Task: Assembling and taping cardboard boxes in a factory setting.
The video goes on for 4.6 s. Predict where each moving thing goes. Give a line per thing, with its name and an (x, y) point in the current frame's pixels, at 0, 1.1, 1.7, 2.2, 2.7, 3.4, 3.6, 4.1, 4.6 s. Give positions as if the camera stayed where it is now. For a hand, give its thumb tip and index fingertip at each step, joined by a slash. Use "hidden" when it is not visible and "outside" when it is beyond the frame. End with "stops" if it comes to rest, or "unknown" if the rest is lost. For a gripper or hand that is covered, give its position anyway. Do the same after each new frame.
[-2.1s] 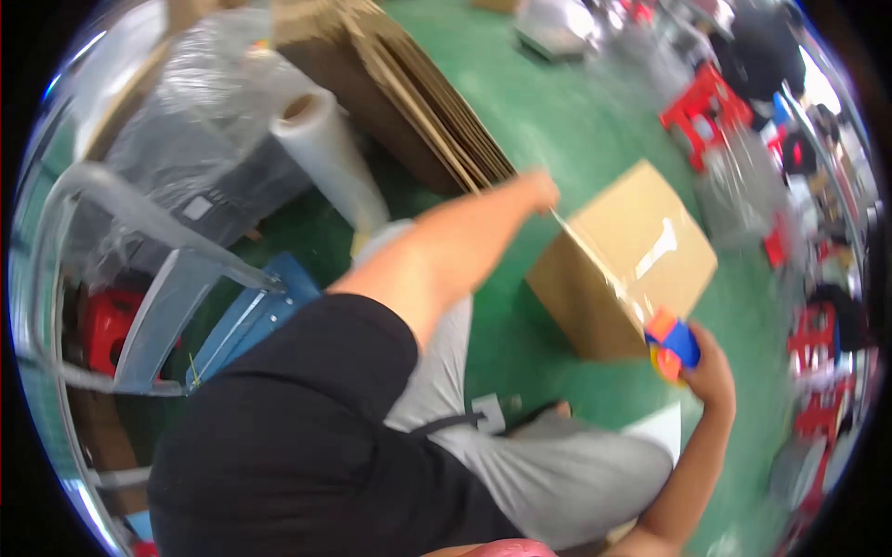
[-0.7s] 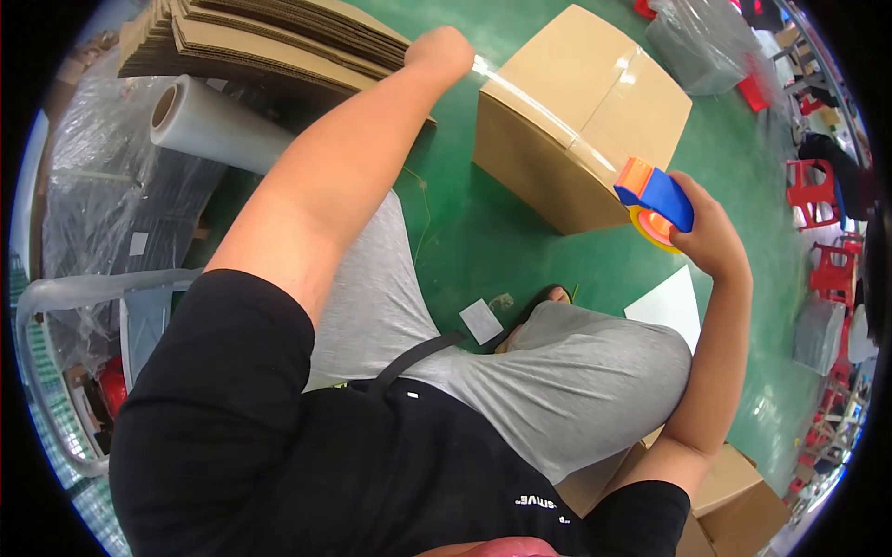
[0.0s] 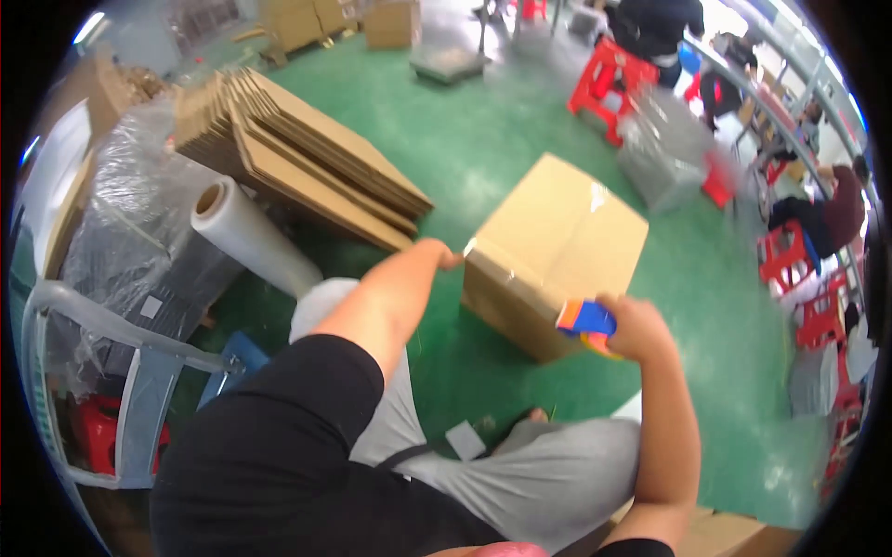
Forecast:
blue and orange tape dispenser: (588, 323) (612, 328) (615, 327) (603, 323) (603, 331) (662, 377) (627, 373) (667, 271) (599, 267)
left hand: (463, 255)/(456, 240) (572, 270)/(577, 256) (576, 257)/(588, 238) (581, 257)/(591, 234) (582, 278)/(576, 240) (588, 268)/(582, 234) (581, 280)/(573, 242) unknown
right hand: (600, 336)/(603, 308) (634, 355)/(628, 312) (637, 351)/(631, 308) (622, 335)/(615, 305) (612, 348)/(611, 316) (668, 388)/(668, 363) (637, 381)/(631, 363) (662, 284)/(683, 271) (615, 280)/(637, 252)

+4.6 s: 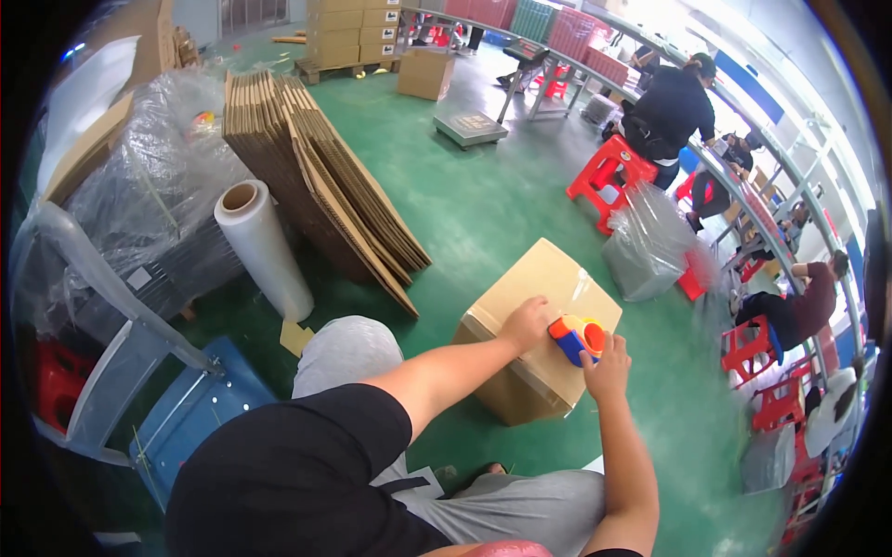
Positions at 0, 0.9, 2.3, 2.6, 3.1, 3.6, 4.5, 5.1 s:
closed brown cardboard box: (538, 331) (538, 331) (538, 331) (538, 331) (539, 331) (552, 372) (537, 347) (535, 347)
blue and orange tape dispenser: (577, 340) (577, 343) (577, 343) (577, 343) (577, 343) (614, 380) (648, 347) (641, 359)
left hand: (549, 321)/(551, 303) (483, 311)/(475, 321) (470, 304)/(464, 312) (465, 299)/(459, 306) (468, 301)/(467, 303) (480, 395)/(469, 410) (523, 395)/(524, 409) (487, 347)/(517, 326)
right hand: (587, 353)/(609, 331) (576, 389)/(559, 403) (502, 363)/(496, 357) (470, 389)/(475, 389) (524, 396)/(526, 404) (599, 390)/(620, 359) (638, 359)/(651, 356) (633, 365)/(643, 364)

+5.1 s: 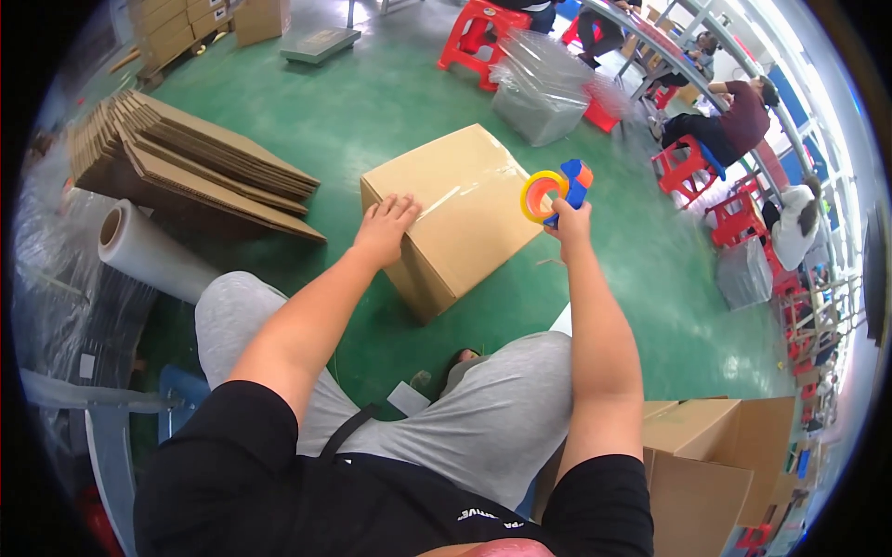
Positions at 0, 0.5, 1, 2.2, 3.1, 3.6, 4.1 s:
closed brown cardboard box: (446, 220) (448, 229) (441, 204) (434, 199) stops
blue and orange tape dispenser: (559, 192) (497, 215) (503, 222) (463, 215) (500, 199) (504, 199) (500, 191)
left hand: (394, 239)/(415, 205) (436, 298)/(445, 260) (445, 252)/(456, 225) (424, 196)/(422, 195) (489, 183)/(478, 188) (497, 186)/(470, 192) (491, 183)/(473, 183)
right hand: (554, 202)/(567, 199) (504, 232)/(514, 195) (522, 238)/(524, 203) (489, 234)/(482, 203) (514, 215)/(518, 173) (516, 217)/(522, 169) (515, 211)/(522, 162)

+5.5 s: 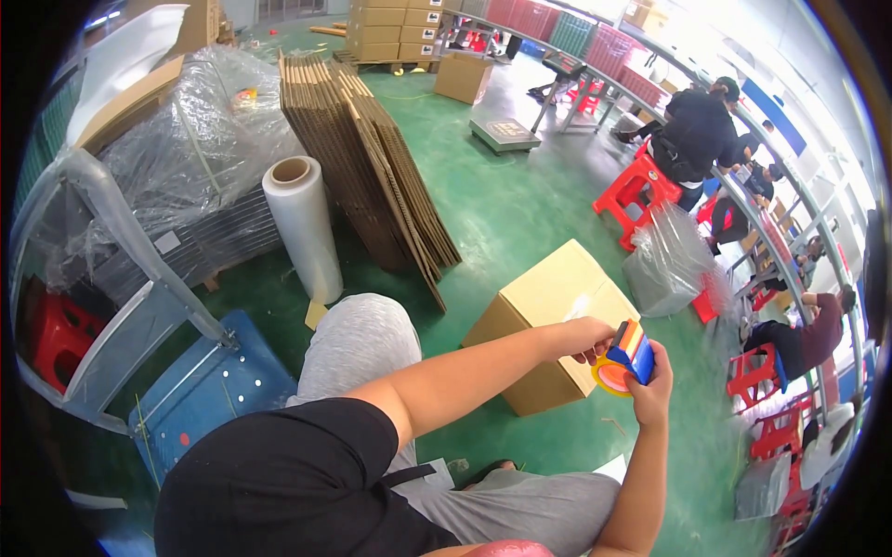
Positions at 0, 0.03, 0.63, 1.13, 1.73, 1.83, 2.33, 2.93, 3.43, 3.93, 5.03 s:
blue and orange tape dispenser: (624, 358) (625, 359) (615, 357) (610, 370) (607, 391) (605, 395) (599, 395) (593, 391) (593, 388) (596, 393) (613, 374)
left hand: (614, 338)/(608, 347) (614, 338)/(608, 348) (592, 333)/(594, 345) (589, 344)/(587, 350) (486, 265)/(475, 275) (484, 264)/(471, 274) (486, 274)/(470, 279) (477, 277)/(459, 280) (442, 305)/(426, 298) (619, 300)/(606, 246) (584, 321)/(565, 303)
right hand: (629, 376)/(644, 342) (630, 376)/(644, 342) (619, 374)/(634, 342) (616, 386)/(630, 353) (619, 407)/(622, 378) (616, 409)/(619, 380) (614, 411)/(614, 384) (609, 409)/(609, 382) (602, 397)/(601, 374) (608, 407)/(609, 386) (635, 394)/(634, 360)

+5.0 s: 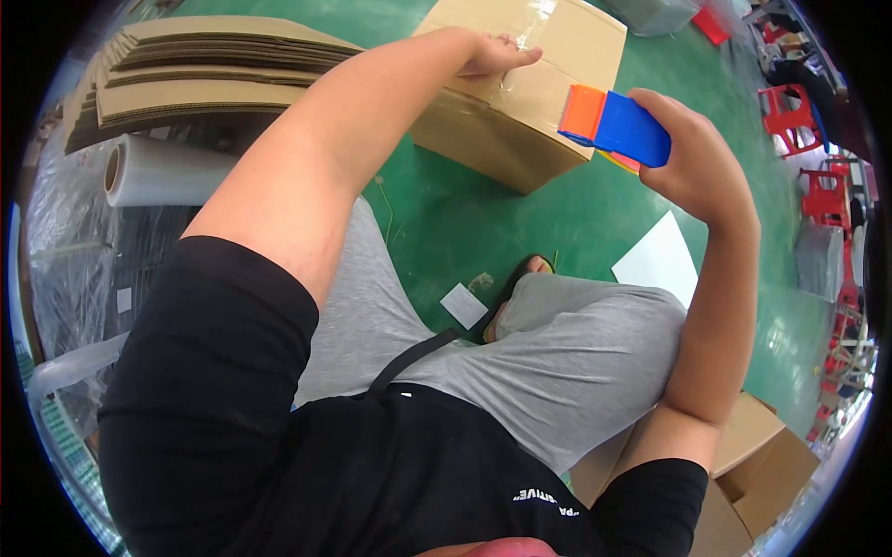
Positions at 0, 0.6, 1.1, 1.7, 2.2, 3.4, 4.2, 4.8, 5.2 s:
closed brown cardboard box: (519, 81) (519, 81) (519, 81) (519, 81) (519, 81) (519, 81) (519, 81) (504, 86) (501, 90)
blue and orange tape dispenser: (613, 128) (636, 155) (609, 164) (618, 171) (611, 185) (573, 62) stops
left hand: (543, 56)/(511, 41) (545, 73)/(507, 43) (544, 78)/(511, 44) unknown
right hand: (661, 159)/(641, 99) (665, 182)/(652, 130) (637, 181)/(624, 145) (645, 198)/(636, 150) (638, 200)/(626, 167) (604, 68)/(637, 56) (587, 130)/(564, 152) (571, 146)/(562, 159) (567, 149)/(564, 181)

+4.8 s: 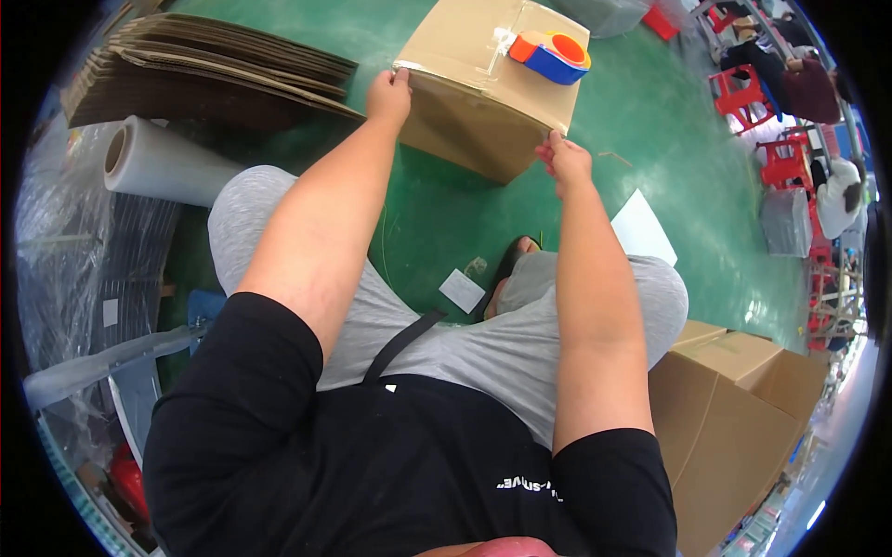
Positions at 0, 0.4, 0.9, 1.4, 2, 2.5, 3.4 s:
closed brown cardboard box: (491, 84) (488, 88) (486, 78) (468, 58) (470, 75) (484, 105) outside
blue and orange tape dispenser: (552, 57) (552, 57) (552, 57) (552, 57) (534, 60) (634, 57) (734, 62)
left hand: (408, 71)/(407, 87) (402, 77)/(405, 90) (367, 66)/(361, 75) (385, 74)/(386, 80) (405, 125)/(381, 129) (436, 150)/(415, 147) outside
right hand: (552, 132)/(545, 144) (548, 135)/(547, 165) (535, 128)/(538, 161) (496, 109)/(494, 121) (560, 93)/(570, 62) (605, 66)/(616, 70) (709, 70)/(692, 50)

